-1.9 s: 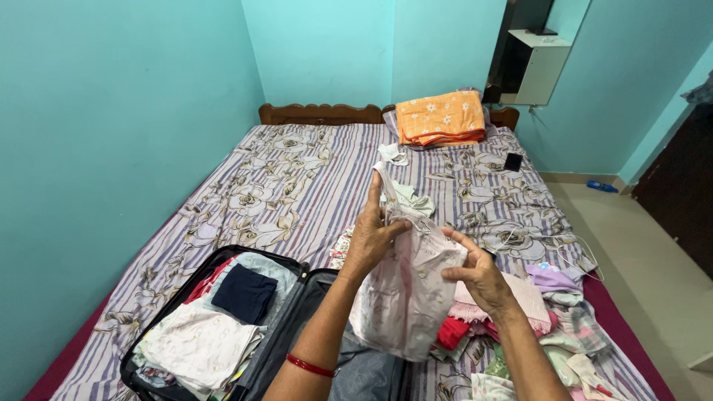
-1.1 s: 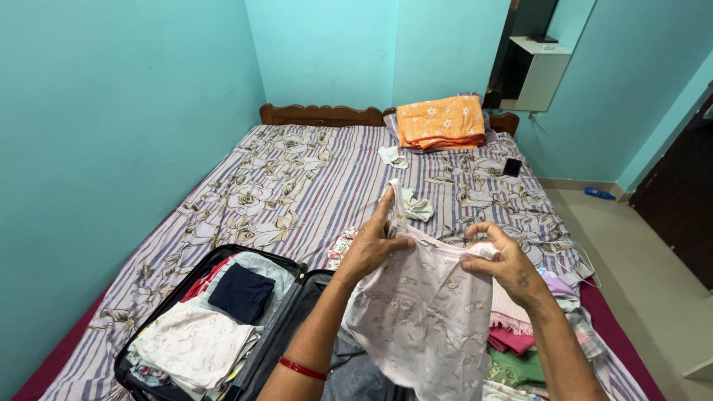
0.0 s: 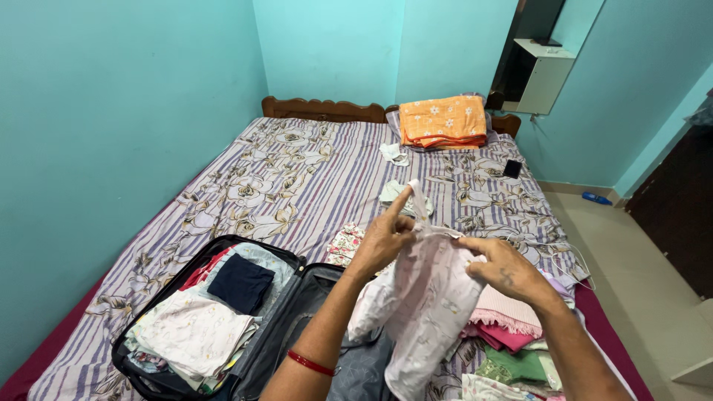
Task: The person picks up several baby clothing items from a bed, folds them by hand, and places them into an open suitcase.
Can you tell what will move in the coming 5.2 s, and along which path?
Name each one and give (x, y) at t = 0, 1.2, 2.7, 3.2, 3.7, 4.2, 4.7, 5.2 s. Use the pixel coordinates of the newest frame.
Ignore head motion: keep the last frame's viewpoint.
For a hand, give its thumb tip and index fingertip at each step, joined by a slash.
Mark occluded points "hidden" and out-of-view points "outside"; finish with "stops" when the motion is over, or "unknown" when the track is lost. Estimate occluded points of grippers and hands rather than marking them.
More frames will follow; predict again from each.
pale pink printed baby top: (421, 303) (419, 307) (417, 306) (424, 306) (433, 302) (443, 293) (436, 290) (426, 289)
left hand: (415, 238)/(408, 186) (425, 258)/(443, 228) (427, 228)/(428, 226) (411, 239)/(413, 232) (425, 259)/(430, 246) (417, 264)/(414, 256) (432, 300)/(418, 228) (424, 266)/(433, 264)
right hand: (473, 270)/(458, 241) (459, 239)/(461, 245) (438, 260)/(431, 250) (469, 233)/(443, 234) (476, 231)/(450, 233) (490, 230)/(462, 230) (486, 218)/(457, 220) (471, 269)/(456, 246)

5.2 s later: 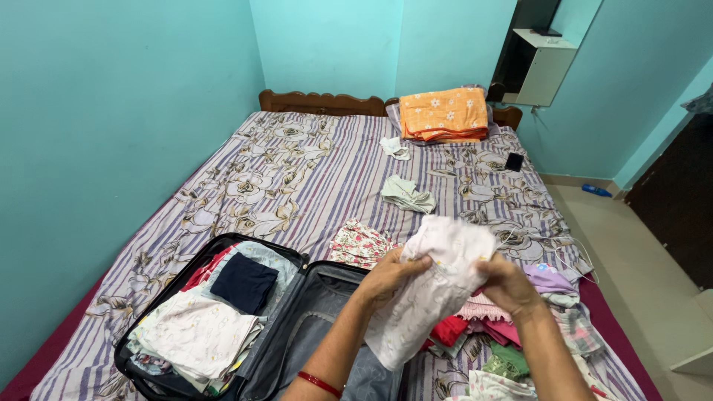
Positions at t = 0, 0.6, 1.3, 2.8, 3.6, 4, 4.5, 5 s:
pale pink printed baby top: (431, 284) (428, 284) (437, 271) (420, 251) (426, 269) (372, 268) (294, 286) (258, 256)
left hand: (429, 261)/(438, 259) (411, 243)/(391, 232) (415, 242)/(409, 225) (407, 241)/(411, 230) (408, 255)/(419, 249) (348, 251)/(363, 248) (277, 302)/(279, 279) (257, 273)/(218, 251)
right hand: (477, 263)/(460, 240) (465, 256)/(480, 231) (468, 248)/(466, 239) (484, 249)/(474, 247) (462, 260)/(443, 227) (397, 274)/(386, 263) (312, 277)/(301, 266) (276, 272)/(275, 228)

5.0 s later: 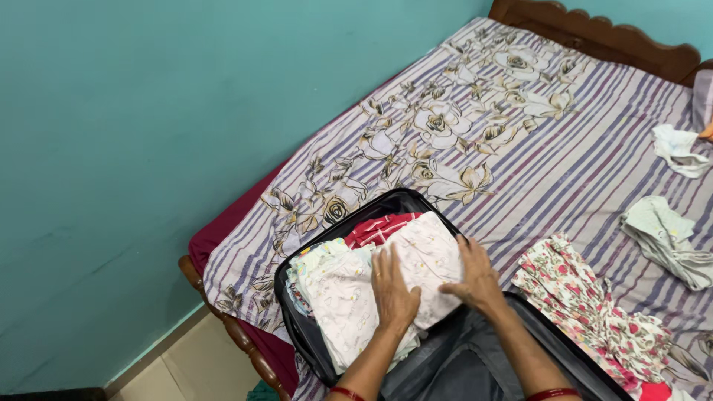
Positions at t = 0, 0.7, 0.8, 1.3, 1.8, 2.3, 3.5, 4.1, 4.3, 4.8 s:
pale pink printed baby top: (427, 262) (415, 260) (415, 260) (416, 259) (414, 251) (410, 263) stops
left hand: (420, 289)/(389, 242) (409, 298)/(410, 245) (409, 300)/(409, 245) (414, 294)/(411, 243) (407, 292)/(383, 254) (392, 294)/(365, 260) (392, 293)/(364, 261) (391, 305)/(364, 275) (390, 316)/(361, 288) (470, 359)/(444, 319)
right hand: (439, 293)/(462, 236) (413, 303)/(423, 247) (413, 304)/(423, 247) (414, 305)/(423, 246) (411, 275)/(422, 223) (409, 294)/(399, 238) (407, 291)/(397, 239) (416, 307)/(412, 264) (415, 310)/(422, 275) (476, 362)/(498, 325)

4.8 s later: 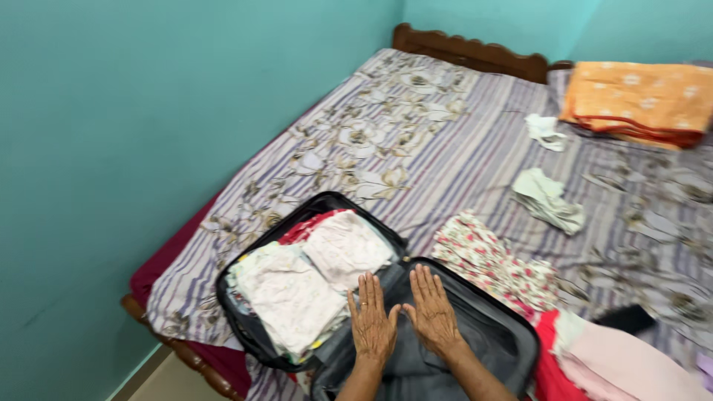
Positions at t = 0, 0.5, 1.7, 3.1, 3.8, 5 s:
left hand: (398, 305)/(372, 277) (510, 335)/(489, 298) outside outside outside outside
right hand: (403, 306)/(414, 271) (533, 353)/(557, 318) outside outside outside outside

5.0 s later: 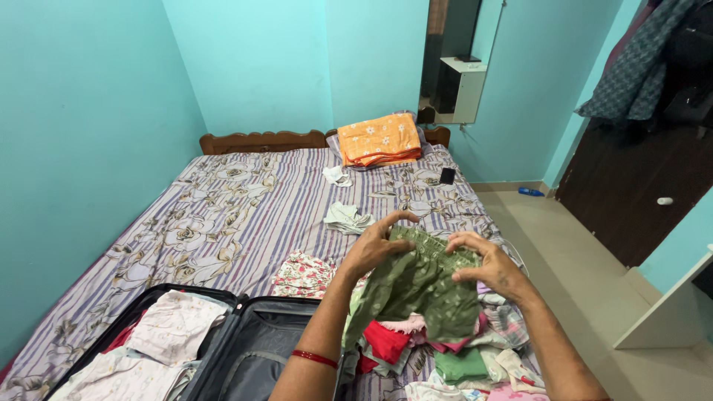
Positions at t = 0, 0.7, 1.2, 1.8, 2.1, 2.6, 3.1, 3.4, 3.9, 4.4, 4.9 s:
olive green patterned baby shorts: (418, 284) (421, 319) (436, 314) (455, 311) (439, 303) (421, 298) (422, 292) (424, 287) (431, 276) (441, 258) (431, 280)
left hand: (412, 248)/(414, 223) (388, 264)/(383, 264) (408, 291)/(400, 262) (431, 301)/(417, 292) (411, 272)/(407, 268) (407, 256)/(404, 234) (408, 247)/(405, 219) (408, 248)/(405, 218) (422, 253)/(422, 213) (442, 268)/(435, 217) (423, 241)/(415, 205)
right hand: (451, 280)/(448, 252) (446, 286)/(450, 277) (450, 282)/(457, 276) (461, 276)/(466, 267) (467, 282)/(475, 273) (450, 277)/(442, 238) (452, 282)/(435, 266) (449, 271)/(439, 248) (445, 250)/(436, 238) (448, 244)/(438, 234) (442, 244)/(444, 218)

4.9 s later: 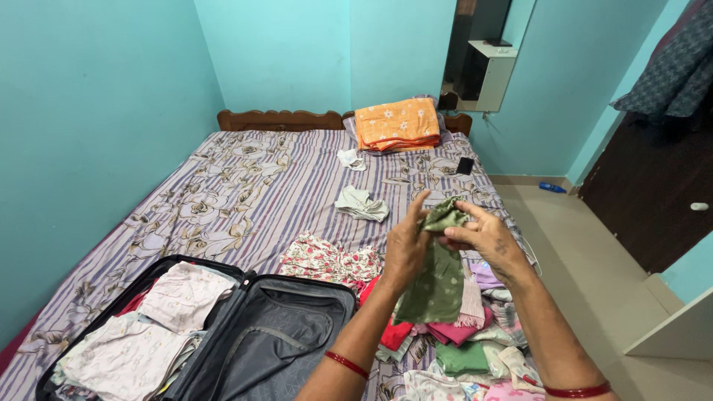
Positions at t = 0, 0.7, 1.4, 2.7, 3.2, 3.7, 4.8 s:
olive green patterned baby shorts: (437, 267) (416, 258) (416, 263) (430, 246) (432, 254) (426, 270) (355, 285)
left hand: (432, 227)/(427, 190) (401, 211)/(386, 181) (394, 239)/(399, 231) (395, 232)/(404, 212) (420, 258)/(397, 210) (421, 275)/(413, 223) (338, 300)/(336, 282)
right hand: (452, 232)/(456, 205) (429, 257)/(423, 250) (442, 239)/(432, 239) (465, 227)/(471, 229) (462, 225)/(463, 216) (443, 294)/(426, 241) (369, 295)/(354, 283)

